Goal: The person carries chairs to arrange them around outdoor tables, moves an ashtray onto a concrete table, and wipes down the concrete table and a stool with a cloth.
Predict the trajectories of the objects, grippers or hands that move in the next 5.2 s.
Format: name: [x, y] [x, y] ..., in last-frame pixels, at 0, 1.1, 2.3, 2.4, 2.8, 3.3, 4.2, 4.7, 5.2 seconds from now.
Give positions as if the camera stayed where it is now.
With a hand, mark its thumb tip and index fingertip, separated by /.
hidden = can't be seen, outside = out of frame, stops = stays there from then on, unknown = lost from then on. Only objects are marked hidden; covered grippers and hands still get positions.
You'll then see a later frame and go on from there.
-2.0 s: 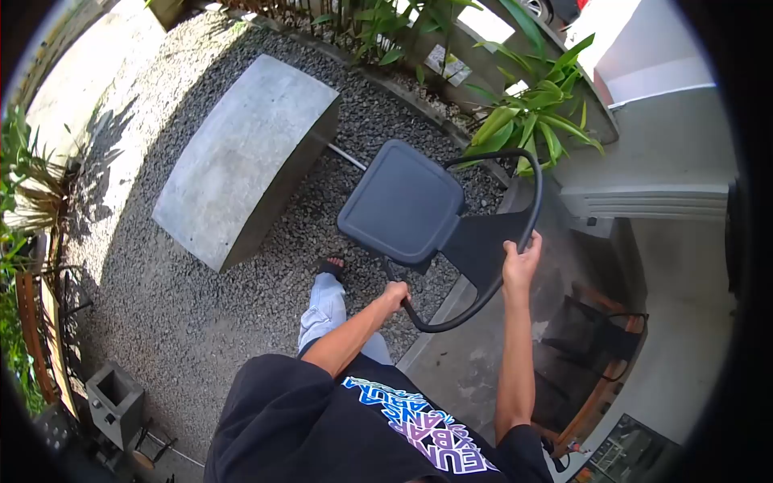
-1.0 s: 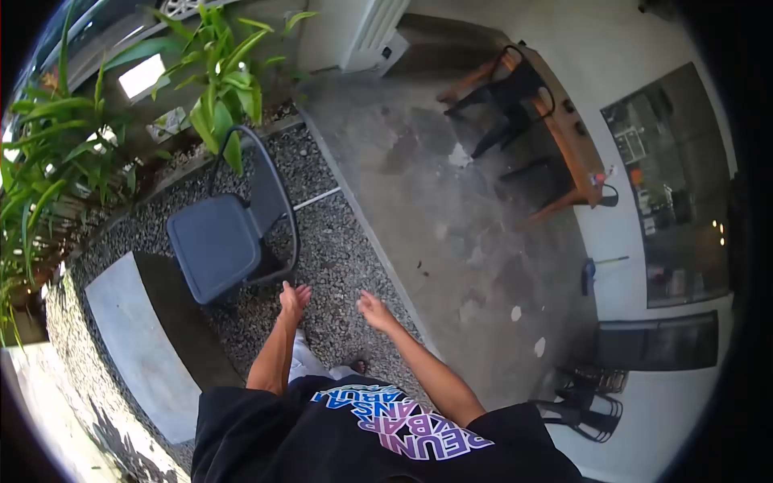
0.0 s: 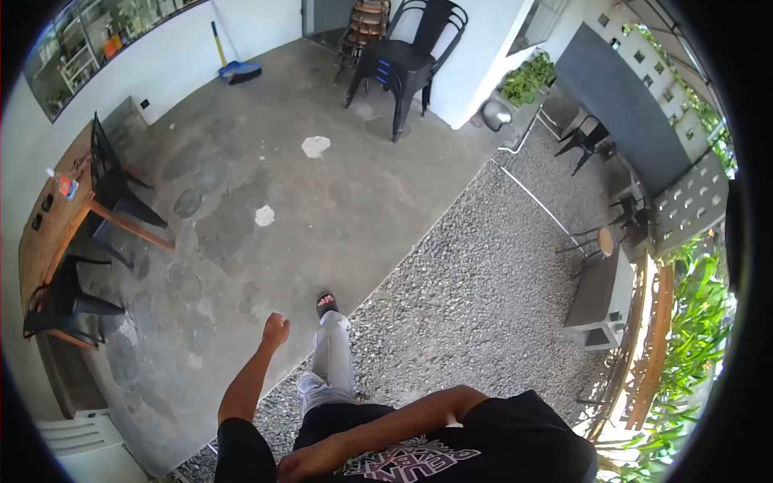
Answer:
black metal chair: [408, 54] [408, 54] [413, 43] [415, 42] [418, 18] outside outside [412, 69] [508, 380]
left hand: [288, 322]/[280, 319] [365, 136]/[364, 133] [392, 57]/[390, 69] [390, 57]/[389, 69] [387, 34]/[388, 48] [390, 9]/[388, 24] [404, 44]/[402, 68] [455, 188]/[426, 184] [479, 361]/[456, 362]
right hand: outside [448, 7]/[447, 13] outside outside outside outside outside outside unknown

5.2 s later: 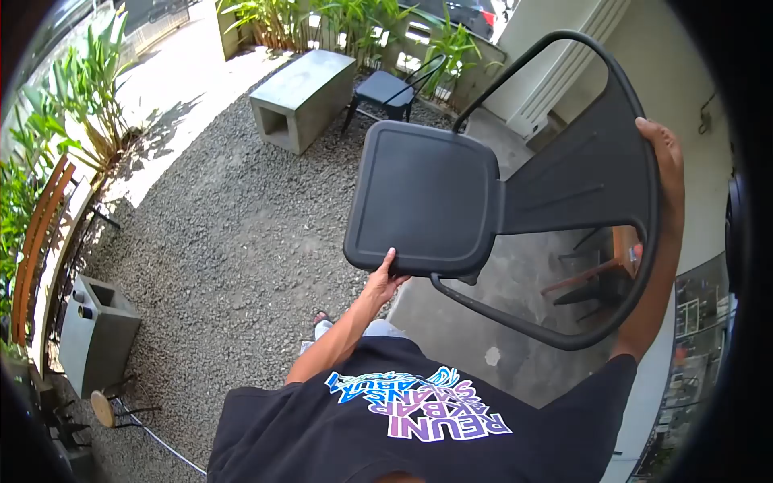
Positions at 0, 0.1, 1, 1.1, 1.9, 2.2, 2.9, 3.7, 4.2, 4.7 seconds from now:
black metal chair: [486, 203] [468, 189] [385, 127] [382, 127] [375, 139] [368, 149] [367, 133] stops
left hand: [393, 250]/[398, 252] [370, 225]/[375, 228] [327, 121]/[327, 129] [325, 121]/[325, 129] [335, 134]/[332, 139] [347, 135]/[342, 139] [408, 254]/[409, 252] [478, 417]/[476, 414] outside/[452, 482] outside
right hand: [640, 117]/[635, 135] [587, 92]/[583, 108] [421, 34]/[425, 39] [415, 41]/[419, 46] [412, 87]/[415, 92] [415, 95]/[418, 98] [341, 358]/[339, 354] [384, 467]/[382, 463] outside unknown

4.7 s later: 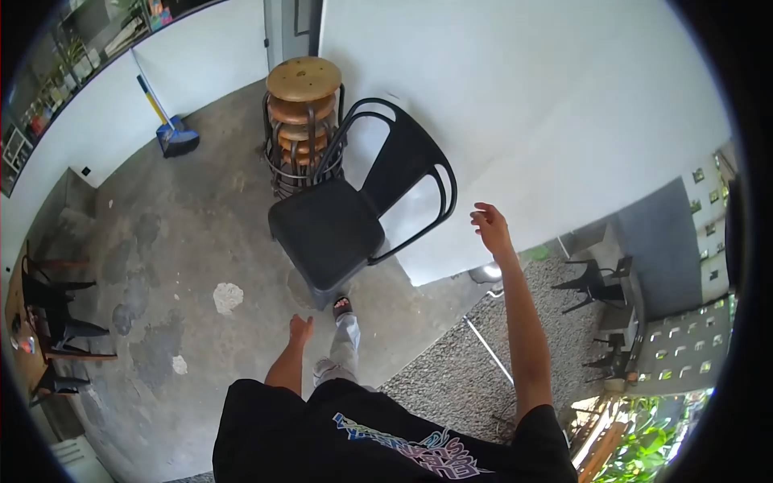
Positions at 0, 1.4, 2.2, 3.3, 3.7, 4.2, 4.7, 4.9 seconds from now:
black metal chair: [354, 215] [378, 167] [391, 226] outside outside outside hidden hidden
left hand: [313, 317]/[297, 316] [248, 219]/[253, 244] outside/[197, 454] outside outside outside unknown
right hand: [475, 217]/[475, 209] [534, 40]/[532, 46] unknown

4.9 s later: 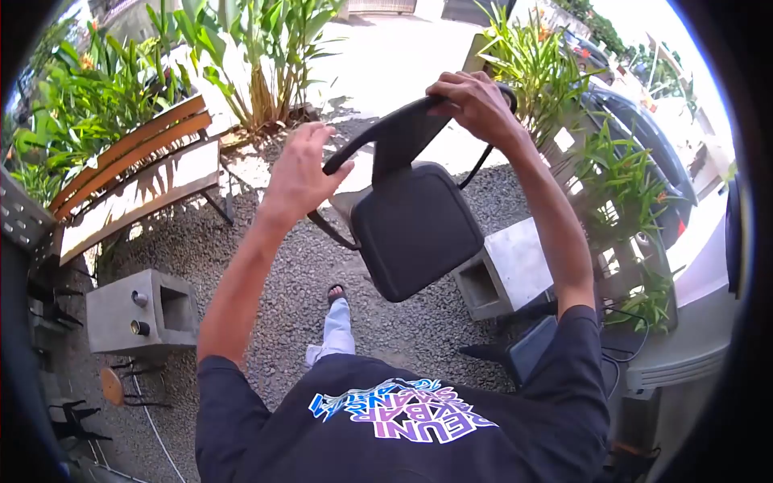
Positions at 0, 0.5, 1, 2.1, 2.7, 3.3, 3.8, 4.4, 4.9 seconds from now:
black metal chair: [405, 199] [438, 107] [488, 93] [547, 131] [540, 129] [531, 136] [536, 137] [534, 147] [509, 185]
left hand: [349, 165]/[325, 126] [440, 86]/[436, 86] [485, 75]/[482, 73] [546, 109]/[546, 109] [536, 103]/[536, 103] [527, 102]/[525, 101] [532, 104]/[530, 102] [522, 118]/[519, 114] [469, 184]/[471, 184]
right hand: [436, 112]/[434, 94] [450, 81]/[447, 73] [453, 135]/[434, 143] [515, 138]/[516, 137] [507, 131]/[507, 129] [495, 131]/[494, 130] [501, 133]/[497, 131] [496, 188]/[494, 188] [394, 242]/[394, 241]

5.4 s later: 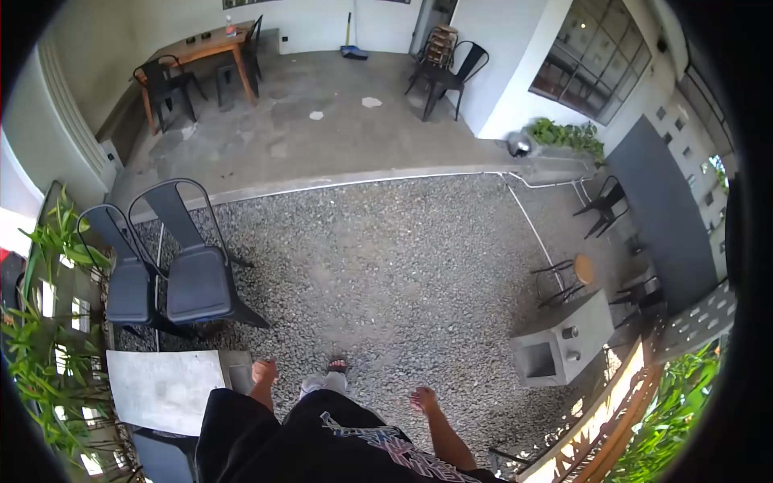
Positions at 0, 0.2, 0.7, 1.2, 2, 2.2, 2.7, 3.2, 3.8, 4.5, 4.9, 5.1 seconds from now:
black metal chair: [451, 78] [451, 78] [451, 78] [451, 78] [451, 78] [451, 78] [451, 78] [454, 74] [438, 61] [383, 53] [353, 80] [346, 86]
left hand: [276, 359]/[273, 371] [367, 274]/[365, 280] [369, 219]/[370, 226] [403, 168]/[397, 169] [447, 77]/[447, 81] [433, 82]/[429, 83] [435, 65]/[434, 65] [449, 60]/[448, 60] [462, 57]/[460, 58] [425, 53]/[429, 52] [404, 74]/[407, 72] [391, 80]/[394, 77]
right hand: [418, 387]/[414, 389] [439, 392]/[434, 393] [464, 256]/[463, 260] [483, 140]/[481, 143] [493, 88]/[493, 90] [494, 62]/[494, 63] [482, 38]/[483, 39] [465, 43]/[467, 44] [436, 17]/[439, 18] outside [365, 17]/[367, 18] [350, 17]/[352, 17]

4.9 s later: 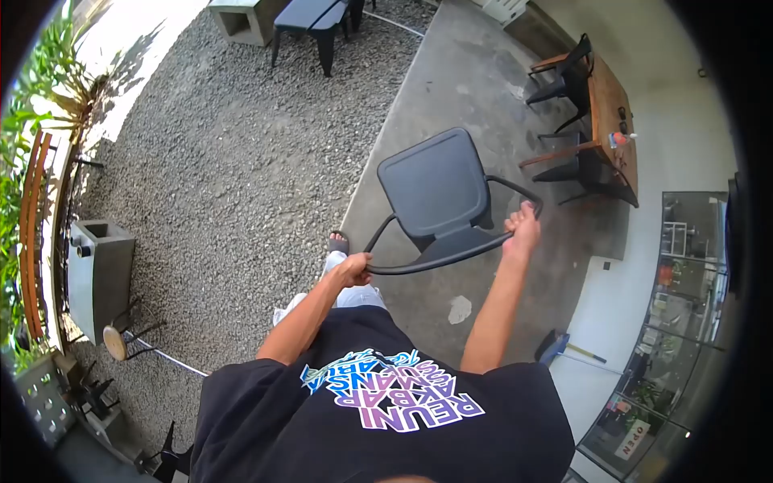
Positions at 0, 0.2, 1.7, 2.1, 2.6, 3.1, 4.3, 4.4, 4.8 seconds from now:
black metal chair: [442, 211] [434, 193] [139, 109] [110, 107] [112, 95] [108, 74] [176, 20] [183, 18] [189, 13]
left hand: [371, 256]/[372, 264] [367, 218]/[367, 224] [84, 123]/[85, 125] [52, 120]/[54, 120] [62, 69]/[61, 73] [84, 26]/[81, 29] outside outside outside
right hand: [531, 203]/[528, 207] [525, 144]/[526, 150] [135, 25]/[137, 25] [100, 34]/[102, 34] [128, 43]/[128, 42] [132, 42]/[129, 45] [136, 12]/[133, 12] [140, 10]/[137, 13] [145, 3]/[142, 4]

